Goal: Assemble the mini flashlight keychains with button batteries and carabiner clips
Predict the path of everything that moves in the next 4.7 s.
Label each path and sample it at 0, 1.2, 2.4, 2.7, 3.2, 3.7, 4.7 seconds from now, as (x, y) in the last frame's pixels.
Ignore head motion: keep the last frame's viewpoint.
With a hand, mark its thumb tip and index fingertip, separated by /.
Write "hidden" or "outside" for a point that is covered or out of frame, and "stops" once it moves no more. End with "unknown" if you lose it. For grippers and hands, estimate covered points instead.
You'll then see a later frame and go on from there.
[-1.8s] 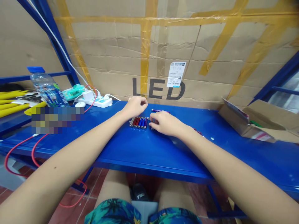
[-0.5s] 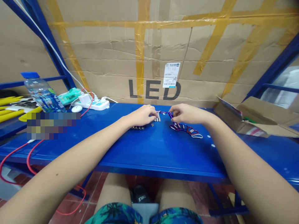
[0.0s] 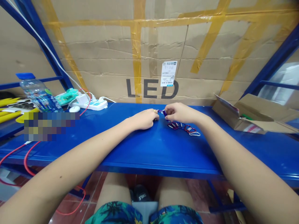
silver button battery: hidden (158, 123) (158, 123) (159, 123) (159, 114) hidden hidden
silver button battery: hidden (160, 124) (160, 124) (160, 124) (160, 124) (160, 124) (160, 114)
left hand: (150, 119)/(157, 124) (156, 119)/(155, 120) (156, 112)/(158, 113) (159, 124)/(158, 125) (159, 117)/(158, 118) (160, 115)/(163, 116) (159, 114)/(159, 115)
right hand: (167, 118)/(168, 117) (167, 114)/(167, 113) (166, 115)/(159, 115) (168, 116)/(161, 115) stops

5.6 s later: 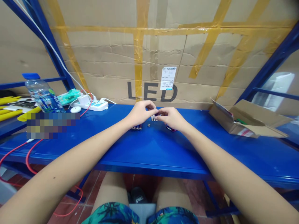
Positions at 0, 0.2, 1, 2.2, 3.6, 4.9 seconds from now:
blue mini flashlight: (157, 113) (150, 105) (158, 110) (158, 117) (161, 115) (155, 114)
silver flashlight end cap: (149, 125) (149, 125) (162, 109) (160, 117) (162, 115) (160, 115)
left hand: (157, 110)/(156, 111) (150, 100)/(150, 99) (158, 112)/(160, 112) (159, 117)/(157, 119) (158, 116)/(159, 120) (158, 116)/(158, 117)
right hand: (156, 117)/(156, 117) (151, 121)/(152, 122) (161, 107)/(163, 108) (163, 116)/(164, 123) (162, 116)/(165, 120) (160, 117)/(162, 119)

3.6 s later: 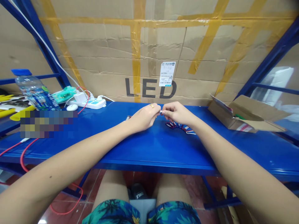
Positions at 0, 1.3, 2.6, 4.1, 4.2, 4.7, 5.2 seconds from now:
blue mini flashlight: (160, 112) (154, 111) (159, 109) (158, 111) (158, 110) (156, 111) (156, 111)
left hand: (157, 113)/(158, 117) (158, 113)/(157, 114) (157, 110)/(157, 110) (151, 91)/(159, 97) (142, 85)/(157, 96) (140, 87)/(156, 96) (140, 88)/(157, 97)
right hand: (161, 113)/(164, 117) (159, 114)/(161, 115) (165, 108)/(166, 110) (160, 112)/(162, 114) (160, 112)/(161, 114) stops

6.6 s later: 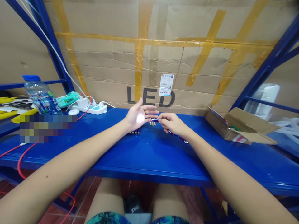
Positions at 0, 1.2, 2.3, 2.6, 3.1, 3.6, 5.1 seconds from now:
blue mini flashlight: (156, 120) (156, 119) (158, 118) (158, 117) (156, 115) (153, 110) (150, 115)
left hand: (142, 97)/(157, 108) (143, 98)/(157, 108) (143, 98)/(157, 108) (144, 98)/(157, 109) (156, 114)/(155, 114) (148, 109)/(149, 110) (145, 114)/(147, 114)
right hand: (159, 121)/(158, 123) (160, 120)/(158, 122) (160, 117)/(162, 121) (160, 117)/(162, 122) (158, 116)/(158, 118) (159, 111)/(156, 111) (157, 114)/(152, 116)

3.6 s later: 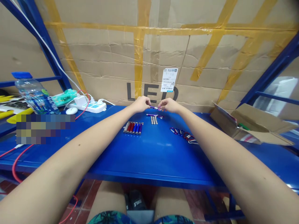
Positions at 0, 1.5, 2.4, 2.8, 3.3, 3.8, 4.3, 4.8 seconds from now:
blue mini flashlight: (154, 108) (152, 113) (153, 114) (155, 114) stops
blue mini flashlight: (141, 128) (141, 128) (141, 128) (141, 128) (141, 128) (149, 134) (157, 135) (158, 135)
left hand: (150, 107)/(150, 107) (146, 112)/(148, 111) (148, 112)/(151, 112) (142, 113)/(145, 114) (143, 121)/(145, 122) (144, 122)/(146, 123) (143, 122)/(150, 124) (143, 124)/(146, 123)
right hand: (160, 109)/(158, 109) (159, 112)/(153, 114) (158, 114)/(154, 111) (164, 110)/(159, 110) (146, 132)/(138, 127) (149, 134)/(145, 134) (154, 136)/(155, 139) (157, 137)/(156, 139)

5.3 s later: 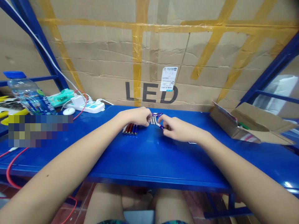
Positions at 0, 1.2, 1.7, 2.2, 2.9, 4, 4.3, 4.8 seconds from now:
blue mini flashlight: (161, 127) (170, 118) (169, 121) (170, 121) (162, 125) (167, 118) stops
left hand: (145, 125)/(147, 125) (150, 117)/(153, 119) (150, 122)/(153, 126) (149, 122)/(153, 125) (147, 123)/(150, 126) (166, 116)/(166, 118) (166, 117)/(167, 119) (153, 114)/(155, 116)
right hand: (166, 131)/(159, 126) (175, 123)/(167, 118) (174, 125)/(165, 120) (174, 125)/(165, 120) (165, 128)/(163, 128) (169, 122)/(167, 121) (169, 121)/(167, 121) (167, 122)/(164, 120)

